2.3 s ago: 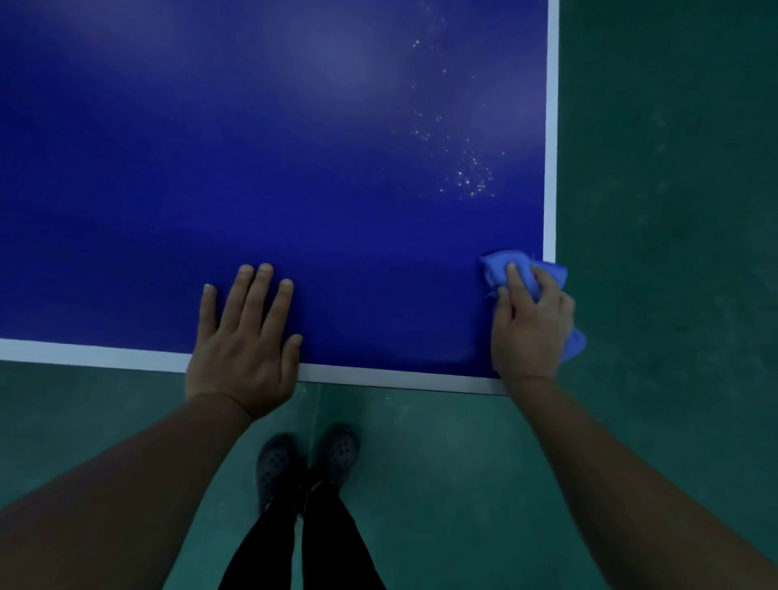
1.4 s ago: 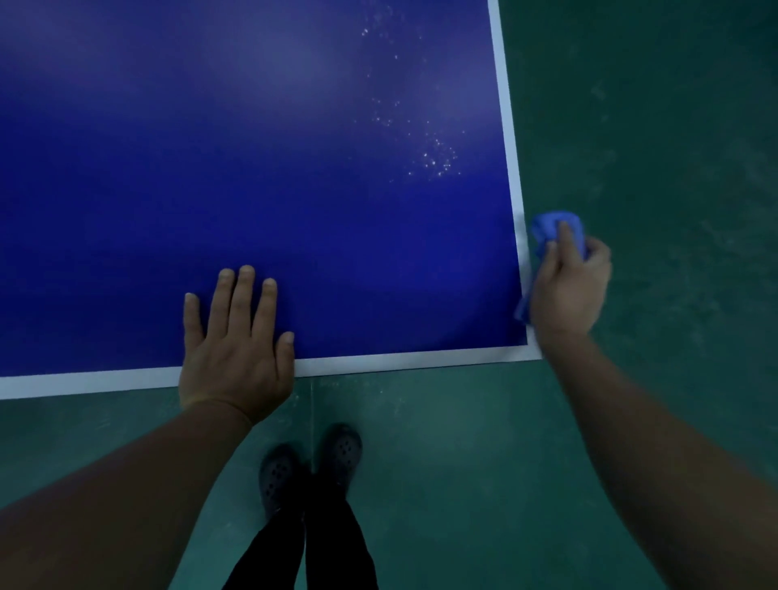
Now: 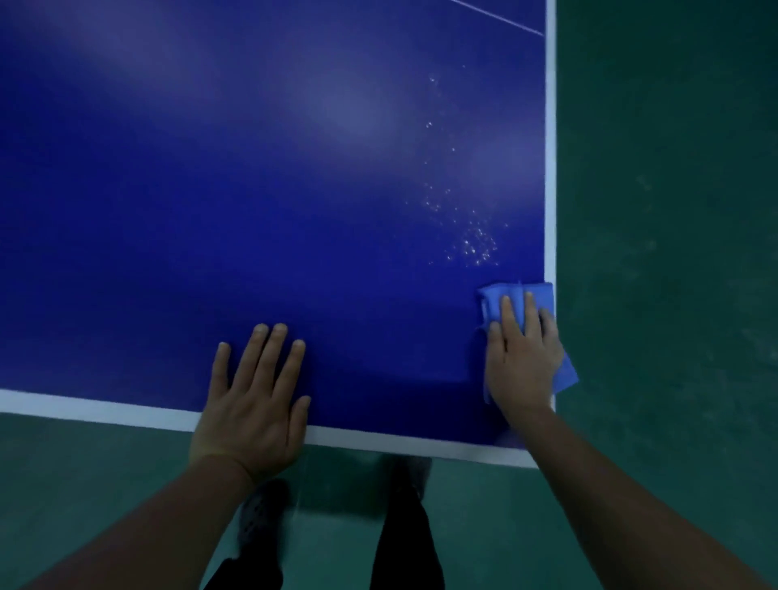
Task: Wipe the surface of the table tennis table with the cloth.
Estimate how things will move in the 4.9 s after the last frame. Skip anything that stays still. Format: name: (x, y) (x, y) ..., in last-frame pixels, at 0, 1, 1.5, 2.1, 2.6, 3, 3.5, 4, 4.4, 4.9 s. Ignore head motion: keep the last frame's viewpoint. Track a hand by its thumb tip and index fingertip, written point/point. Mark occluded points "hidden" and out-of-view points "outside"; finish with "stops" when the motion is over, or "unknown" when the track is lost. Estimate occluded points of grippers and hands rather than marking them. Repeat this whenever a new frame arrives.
blue cloth: (526, 337) (491, 269) (501, 336) (527, 311) (523, 325) (491, 339) (527, 197) (402, 168) (470, 197) (505, 171)
left hand: (302, 393)/(287, 341) (353, 372)/(300, 352) (357, 371)/(302, 349) (355, 372)/(302, 349) (357, 372)/(303, 349) (360, 372)/(303, 350) (416, 307)/(360, 307) (411, 308)/(364, 303) stops
right hand: (499, 324)/(508, 306) (469, 286)/(447, 258) (486, 366)/(461, 341) (495, 313)/(485, 281) (494, 345)/(478, 312) (468, 361)/(445, 330) (501, 207)/(481, 185) (384, 185)/(362, 158) (451, 214)/(430, 187) (482, 182)/(467, 153)

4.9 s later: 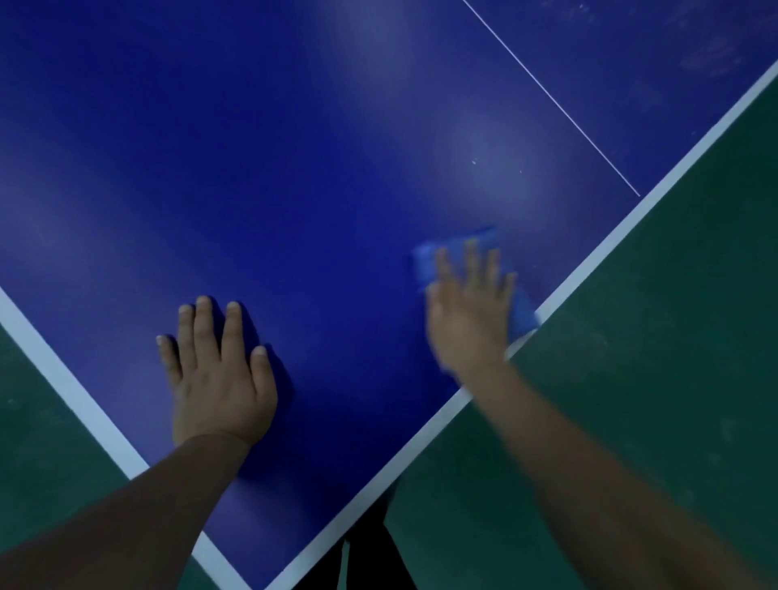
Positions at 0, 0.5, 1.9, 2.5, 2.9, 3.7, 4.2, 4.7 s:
blue cloth: (474, 292) (455, 305) (571, 159) (638, 183) (551, 245) (576, 201) (549, 202) (645, 133)
left hand: (255, 347)/(225, 306) (257, 348)/(225, 307) (408, 284)/(370, 257) (408, 282)/(368, 257) (409, 284)/(370, 257) (420, 279)/(392, 250) (421, 281)/(385, 258) (534, 191)/(496, 169)
right hand: (440, 284)/(451, 248) (417, 298)/(425, 260) (543, 149)/(547, 125) (610, 172)/(615, 150) (525, 269)/(507, 239) (544, 188)/(549, 158) (524, 201)/(513, 172) (615, 124)/(614, 100)

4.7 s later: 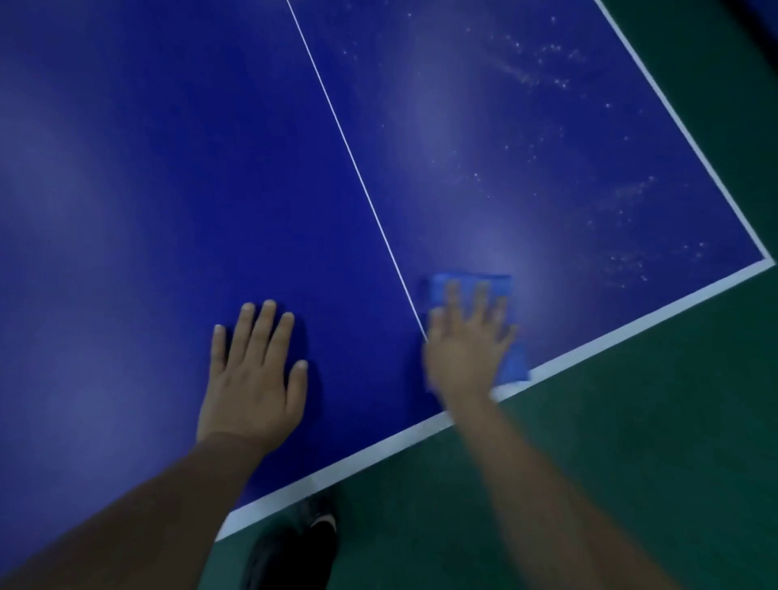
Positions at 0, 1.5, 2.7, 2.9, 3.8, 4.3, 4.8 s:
blue cloth: (477, 331) (537, 255) (546, 278) (434, 299) (512, 162) (542, 158) (493, 186)
left hand: (297, 358)/(280, 315) (294, 357)/(280, 319) (297, 359)/(282, 321) (298, 359)/(283, 321) (313, 317)/(280, 291) (337, 291)/(304, 269) (337, 292)/(305, 271)
right hand: (441, 309)/(458, 282) (511, 236)/(528, 221) (517, 250)/(541, 234) (402, 316)/(398, 282) (485, 146)/(496, 129) (516, 146)/(523, 128) (461, 188)/(459, 165)

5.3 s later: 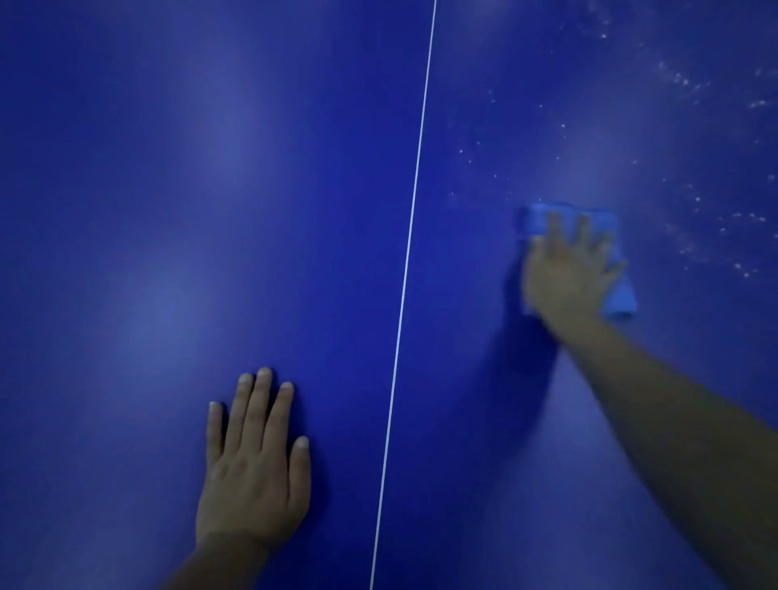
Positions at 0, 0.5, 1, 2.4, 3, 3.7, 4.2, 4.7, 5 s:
blue cloth: (575, 262) (617, 261) (655, 288) (575, 258) (613, 375) (709, 483) (765, 579) outside outside
left hand: (298, 438)/(282, 387) (335, 378)/(312, 326) (370, 283)/(351, 247) (378, 286)/(368, 253) (380, 284)/(367, 249) (401, 552)/(389, 480) outside/(394, 516) stops
right hand: (539, 243)/(555, 221) (580, 239)/(598, 215) (618, 264)/(636, 243) (534, 273)/(529, 243) (571, 396)/(558, 358) (659, 457)/(662, 414) (716, 533)/(739, 495) (757, 589)/outside outside/(603, 537)

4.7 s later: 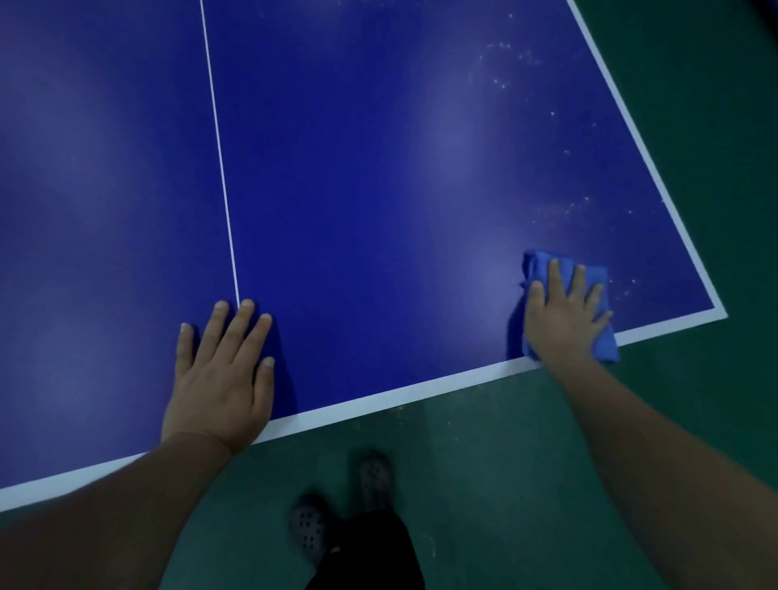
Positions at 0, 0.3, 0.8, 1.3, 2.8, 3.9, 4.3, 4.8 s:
blue cloth: (569, 307) (462, 318) (471, 305) (608, 297) (564, 199) (679, 243) (644, 298) (641, 293)
left hand: (265, 357)/(258, 318) (265, 357)/(257, 317) (282, 354)/(253, 317) (524, 321)/(485, 289) (518, 320)/(487, 289) (520, 321)/(487, 293) stops
right hand: (538, 284)/(559, 262) (425, 320)/(431, 285) (441, 312)/(436, 279) (584, 291)/(576, 265) (537, 202)/(535, 172) (649, 234)/(650, 213) (616, 303)/(608, 276) (610, 294)/(604, 265)

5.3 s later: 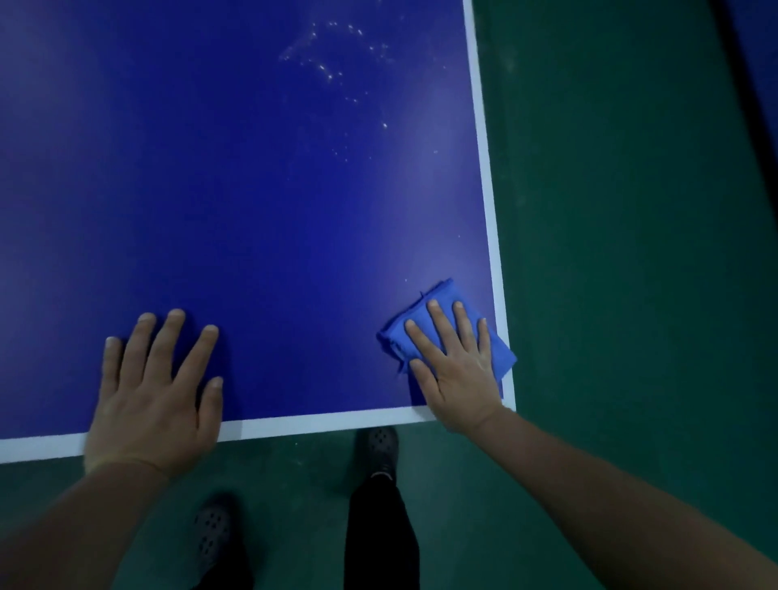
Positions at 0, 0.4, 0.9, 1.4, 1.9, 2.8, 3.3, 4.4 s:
blue cloth: (446, 343) (467, 231) (457, 197) (470, 294) (470, 349) (436, 188) (460, 121) (440, 172)
left hand: (215, 376)/(198, 326) (265, 365)/(209, 334) (311, 353)/(250, 336) (314, 353)/(253, 333) (312, 354)/(255, 336) (348, 334)/(284, 341) (380, 312)/(326, 320) (375, 317)/(327, 323)
right hand: (416, 355)/(411, 323) (434, 225)/(436, 194) (429, 210)/(413, 183) (444, 314)/(425, 284) (447, 377)/(426, 347) (406, 207)/(388, 174) (433, 130)/(422, 100) (417, 200)/(394, 171)

